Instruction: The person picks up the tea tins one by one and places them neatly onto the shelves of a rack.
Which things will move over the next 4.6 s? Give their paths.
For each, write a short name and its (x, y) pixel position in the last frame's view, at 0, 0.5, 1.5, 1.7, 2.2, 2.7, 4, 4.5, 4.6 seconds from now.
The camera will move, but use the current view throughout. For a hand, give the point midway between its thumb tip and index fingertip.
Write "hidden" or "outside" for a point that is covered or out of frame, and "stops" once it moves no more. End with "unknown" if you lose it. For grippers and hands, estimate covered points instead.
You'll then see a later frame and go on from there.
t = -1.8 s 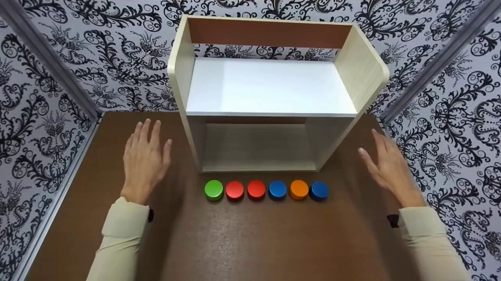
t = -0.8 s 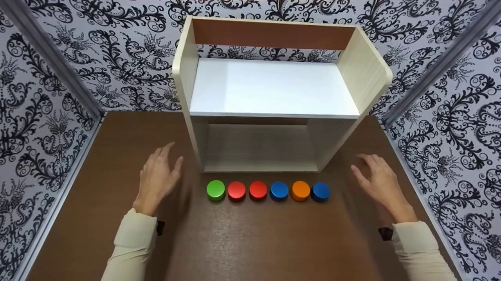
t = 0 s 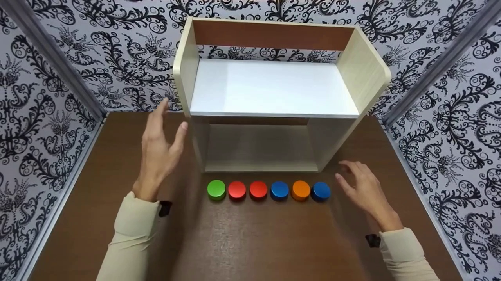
left hand: (177, 113) (181, 83) (184, 73) stops
right hand: (339, 172) (329, 180) (327, 187) (327, 189) (326, 193) (325, 194) (318, 195) (323, 196) (323, 195)

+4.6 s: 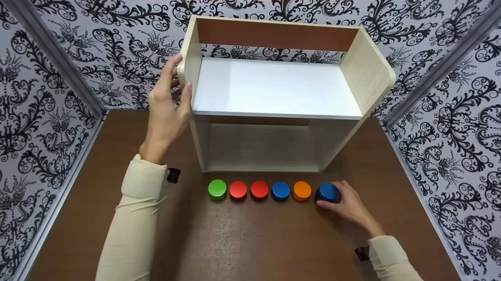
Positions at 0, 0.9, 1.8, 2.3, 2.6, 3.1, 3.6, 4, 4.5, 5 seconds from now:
blue tea tin: (326, 194) (328, 180) (324, 159) (318, 143) (311, 133) (299, 116) (283, 103) (270, 96) (254, 90) (242, 86)
right hand: (324, 196) (323, 185) (319, 167) (313, 150) (305, 142) (292, 124) (277, 110) (264, 103) (249, 97) (238, 94)

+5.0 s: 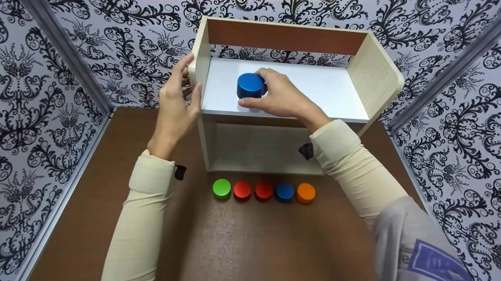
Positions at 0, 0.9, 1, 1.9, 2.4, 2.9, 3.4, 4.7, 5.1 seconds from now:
blue tea tin: (250, 87) (239, 90) stops
right hand: (246, 94) (235, 96) (235, 96) (233, 95) (233, 93) (233, 92) (237, 94) (276, 108) (289, 123)

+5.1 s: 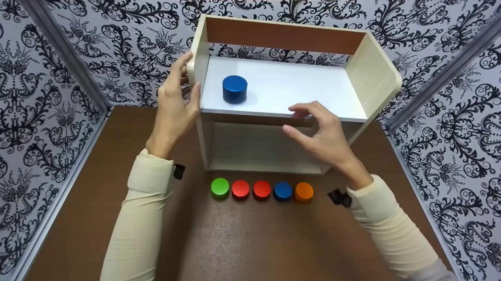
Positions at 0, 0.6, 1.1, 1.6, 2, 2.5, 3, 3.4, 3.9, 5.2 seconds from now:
right hand: (288, 122) (299, 147) (302, 168) (307, 184) (310, 189) (310, 193) (307, 195) stops

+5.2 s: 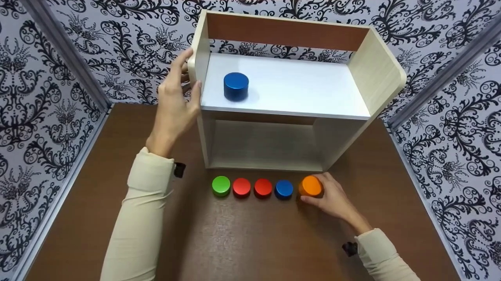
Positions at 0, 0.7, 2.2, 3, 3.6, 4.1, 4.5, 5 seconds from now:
orange tea tin: (310, 187) (315, 173) (314, 136) (305, 101) (295, 88) (291, 89) stops
right hand: (306, 191) (310, 178) (308, 144) (298, 107) (291, 96) (287, 97) stops

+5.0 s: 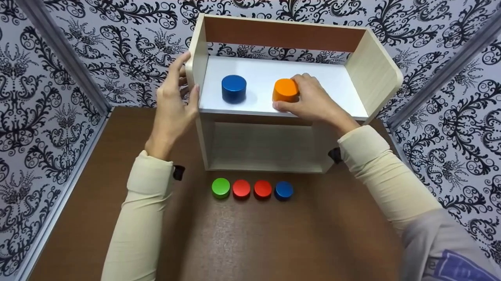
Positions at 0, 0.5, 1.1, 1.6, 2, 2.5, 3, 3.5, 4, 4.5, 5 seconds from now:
right hand: (282, 97) (283, 96) (285, 97) (295, 100) (303, 107) (307, 123) (304, 144) (301, 162) (296, 174) (293, 184) (292, 192)

